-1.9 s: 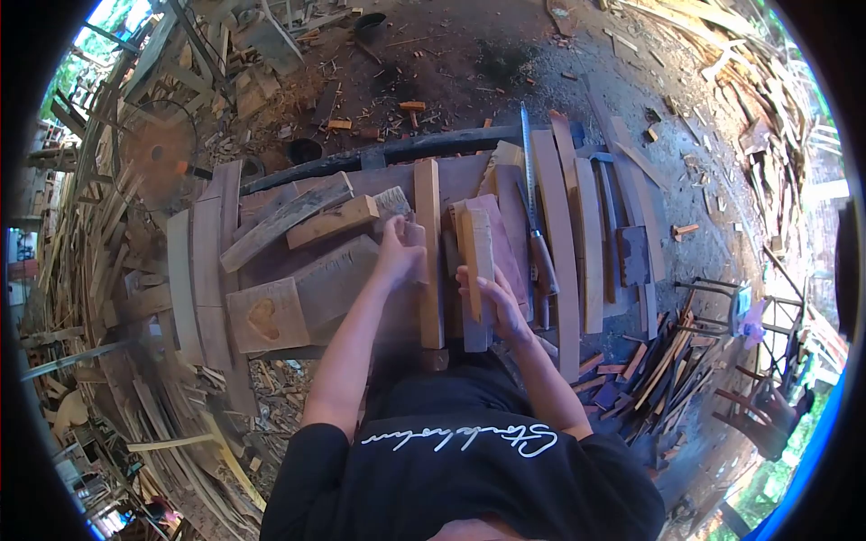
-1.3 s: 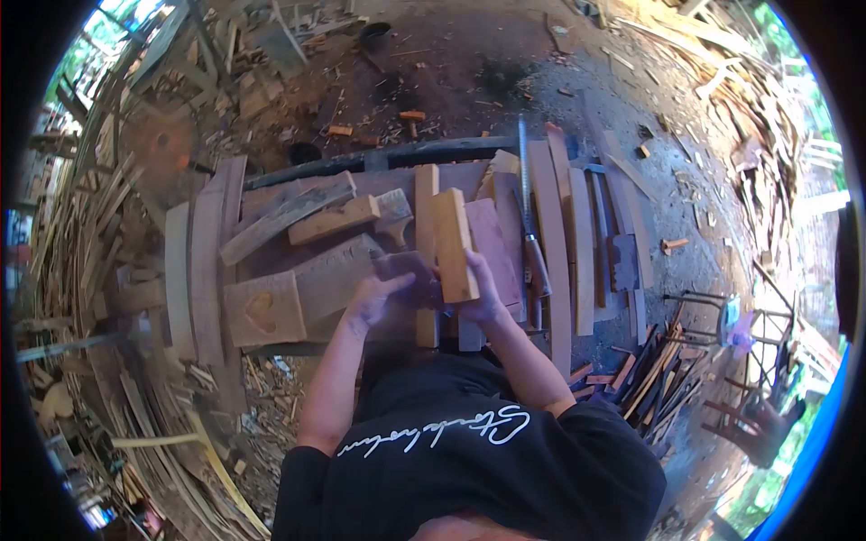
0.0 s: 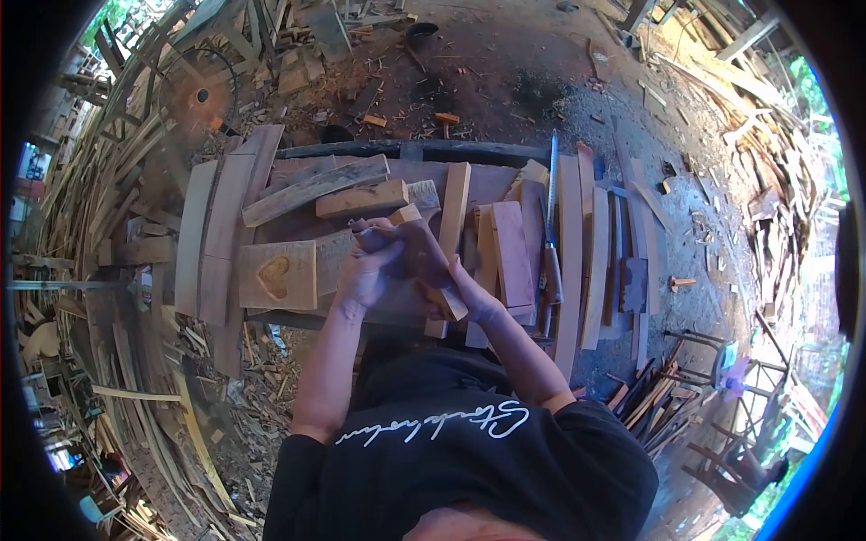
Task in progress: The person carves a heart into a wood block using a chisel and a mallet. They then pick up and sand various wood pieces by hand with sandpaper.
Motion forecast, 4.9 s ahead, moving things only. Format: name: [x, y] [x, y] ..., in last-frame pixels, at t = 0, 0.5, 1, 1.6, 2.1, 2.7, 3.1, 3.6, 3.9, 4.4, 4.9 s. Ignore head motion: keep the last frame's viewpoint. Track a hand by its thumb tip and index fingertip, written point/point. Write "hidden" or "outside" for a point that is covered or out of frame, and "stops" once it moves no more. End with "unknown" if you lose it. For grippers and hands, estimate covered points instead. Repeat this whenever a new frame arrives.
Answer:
dark red sandpaper sheet: [410, 250] [408, 252] [412, 246] [411, 245] [413, 250] [409, 248] [402, 256] [411, 264] [416, 273] [411, 276] [327, 273]
small yellowish wooden sanding block: [432, 265] [433, 256] [446, 247] [428, 251] [418, 256] [403, 259] [400, 268] [413, 292] [415, 289] [410, 291] [319, 282]
left hand: [397, 242]/[388, 227] [382, 251]/[384, 234] [377, 259]/[382, 239] [396, 255]/[393, 237] [390, 259]/[396, 254] [374, 251]/[392, 244] [377, 255]/[400, 246] [381, 265]/[402, 252] [396, 272]/[409, 263] [393, 274]/[406, 261] [310, 257]/[332, 243]
right hand: [452, 259]/[414, 273] [456, 245]/[417, 268] [476, 230]/[429, 238] [461, 238]/[423, 245] [447, 244]/[411, 251] [417, 260]/[406, 266] [422, 262]/[413, 259] [423, 289]/[416, 273] [420, 271]/[425, 256] [416, 278]/[421, 258] [329, 308]/[336, 256]

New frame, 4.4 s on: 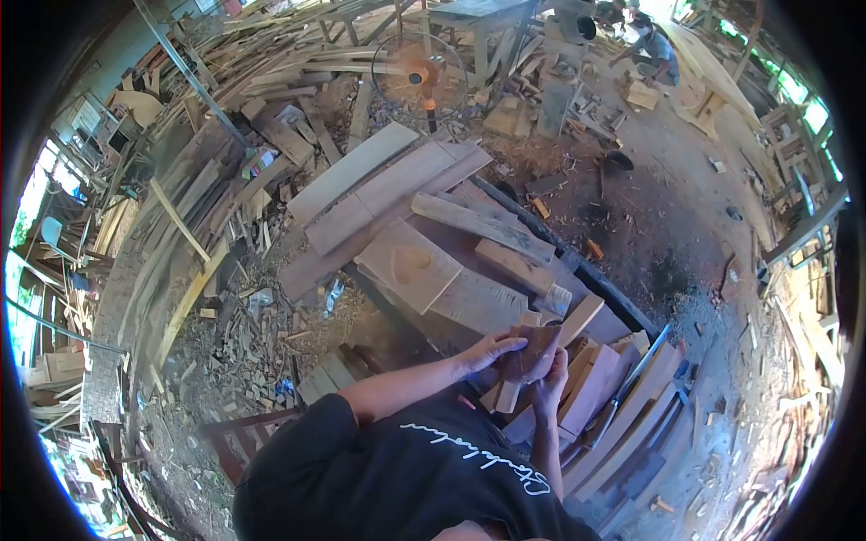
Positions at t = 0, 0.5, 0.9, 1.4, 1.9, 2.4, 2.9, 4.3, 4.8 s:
dark red sandpaper sheet: [529, 353] [477, 302] [444, 269] [440, 274] [447, 268] [469, 264] [454, 275] [467, 265] [453, 281]
small yellowish wooden sanding block: [520, 362] [464, 303] [440, 282] [438, 277] [446, 267] [450, 265] [455, 273] [466, 271] [453, 287]
left hand: [524, 342]/[531, 340] [476, 281]/[492, 284] [449, 257]/[458, 260] [447, 240]/[463, 259] [454, 244]/[463, 251] [467, 246]/[472, 248] [475, 251]/[474, 254] [474, 262]/[476, 264] [454, 272]/[463, 275]
right hand: [531, 358]/[544, 346] [467, 328]/[493, 296] [444, 272]/[448, 276] [459, 269]/[450, 271] [459, 257]/[463, 263] [477, 258]/[504, 254] [462, 263]/[468, 263] [460, 270]/[476, 264] [445, 278]/[450, 282]

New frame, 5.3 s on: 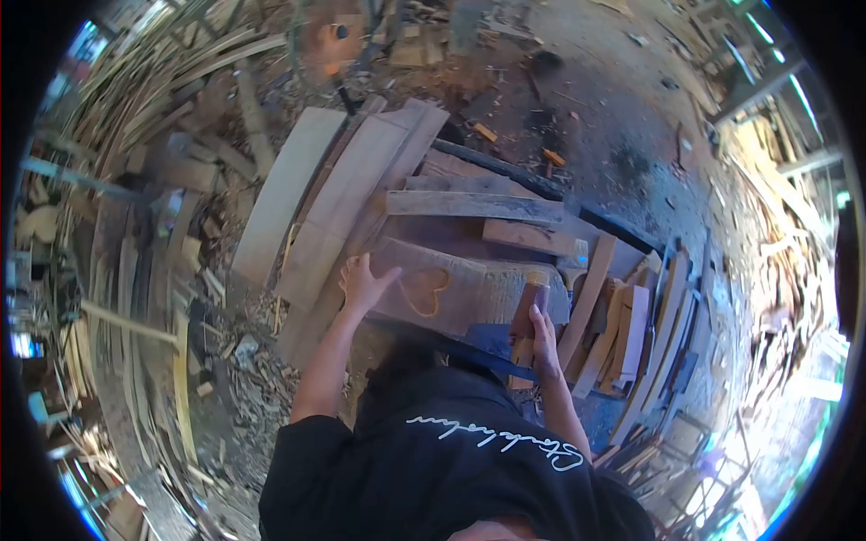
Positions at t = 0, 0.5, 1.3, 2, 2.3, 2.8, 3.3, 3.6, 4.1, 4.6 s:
dark red sandpaper sheet: [529, 310] [565, 342] [660, 392] [591, 290] [526, 263] [501, 251] stops
small yellowish wooden sanding block: [528, 325] [562, 352] [653, 397] [591, 293] [528, 267] [502, 254] [504, 254] stops
wood block with carved heart: [422, 288] [438, 283] [646, 336] [648, 328] stops
left hand: [395, 274]/[365, 253] [413, 241]/[410, 241] [628, 342]/[619, 333] [420, 242]/[414, 232] [344, 244]/[312, 229] [343, 224]/[305, 207] [311, 215]/[291, 204] [337, 228]/[308, 208] [332, 231]/[312, 218] [321, 224]/[316, 224]
right hand: [533, 307]/[523, 310] [573, 341]/[559, 343] [669, 398]/[651, 388] [590, 291]/[591, 286] [514, 274]/[541, 255] [490, 265]/[517, 245] stops

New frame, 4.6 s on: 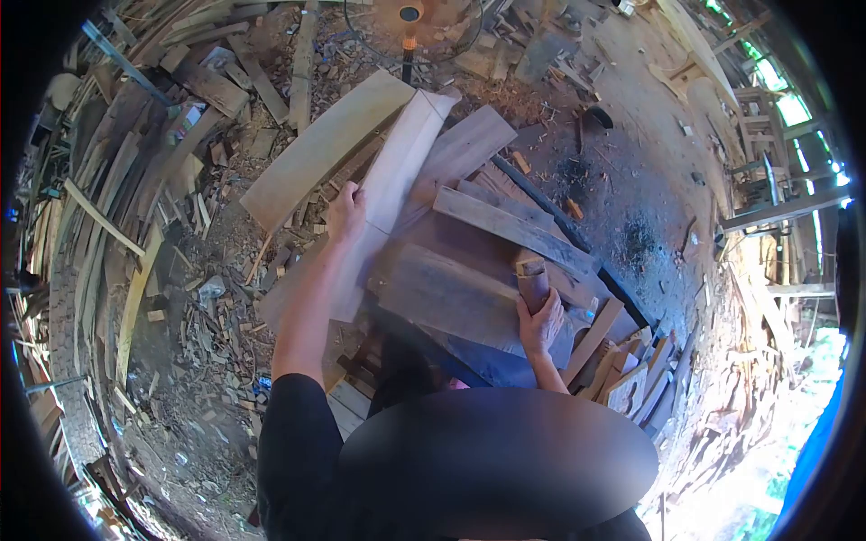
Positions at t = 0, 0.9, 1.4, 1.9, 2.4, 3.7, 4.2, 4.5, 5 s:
dark red sandpaper sheet: [534, 291] [721, 406] [616, 331] [485, 324] [501, 348] [494, 332] [426, 250] [517, 357] [450, 286]
small yellowish wooden sanding block: [536, 295] [575, 325] [606, 349] [491, 334] [506, 353] [498, 338] [431, 256] [520, 360] [454, 291]
long wooden plank with pencil lines: [386, 196] [444, 302] [487, 321] [475, 292] stops
left hand: [363, 192]/[355, 190] [474, 331]/[459, 323] [518, 361]/[490, 347] [529, 380]/[527, 368] [533, 386]/[532, 380] [542, 402]/[544, 399] stops
right hand: [522, 299]/[550, 287] [672, 388]/[696, 337] [601, 359]/[608, 325] [482, 337]/[479, 313] [506, 364]/[500, 338] [495, 348]/[494, 322] [426, 268]/[423, 238] [515, 365]/[512, 341] [450, 299]/[446, 272]

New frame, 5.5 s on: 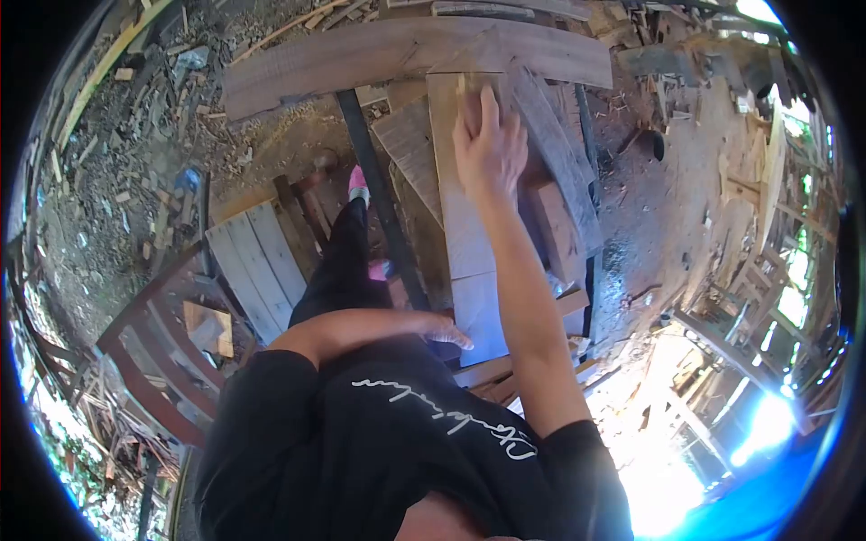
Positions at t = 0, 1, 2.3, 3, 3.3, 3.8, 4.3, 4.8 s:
dark red sandpaper sheet: [479, 111] [492, 278] [488, 179] [514, 305] [514, 304] [497, 282] [492, 257] [493, 160]
small yellowish wooden sanding block: [479, 119] [493, 284] [489, 188] [513, 311] [514, 310] [497, 288] [491, 266] [494, 168]
long wooden plank with pencil lines: [468, 196] [472, 196] [467, 196] [489, 234] [483, 220] [483, 196] stops
left hand: [472, 351]/[470, 347] [468, 342]/[472, 335] [468, 349]/[463, 345] [502, 255]/[507, 211] [489, 246]/[490, 194] [457, 130]/[448, 93] [452, 122]/[432, 87] [451, 121]/[432, 88]
right hand: [463, 131]/[488, 98] [478, 295]/[502, 269] [474, 199]/[495, 163] [500, 315]/[528, 296] [499, 316]/[526, 295] [483, 293]/[508, 268] [472, 274]/[499, 243] [480, 181]/[505, 142]

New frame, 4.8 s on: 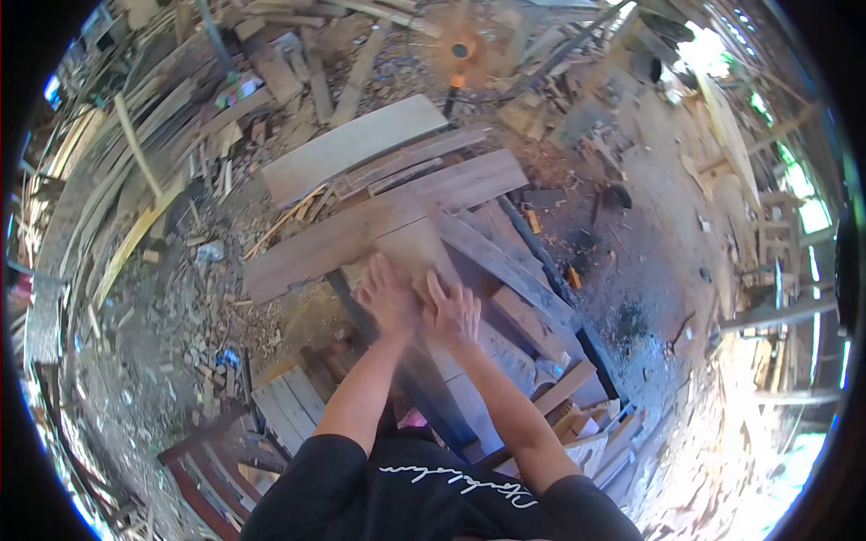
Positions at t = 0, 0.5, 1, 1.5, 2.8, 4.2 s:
dark red sandpaper sheet: [432, 289] [420, 254] [443, 307] [472, 364] [438, 320] [412, 260]
small yellowish wooden sanding block: [434, 295] [423, 261] [447, 314] [473, 368] [441, 326] [416, 267]
right hand: [430, 308]/[433, 274] [418, 279]/[424, 245] [439, 324]/[443, 292] [466, 380]/[470, 351] [435, 339]/[438, 306] [407, 275]/[410, 241]

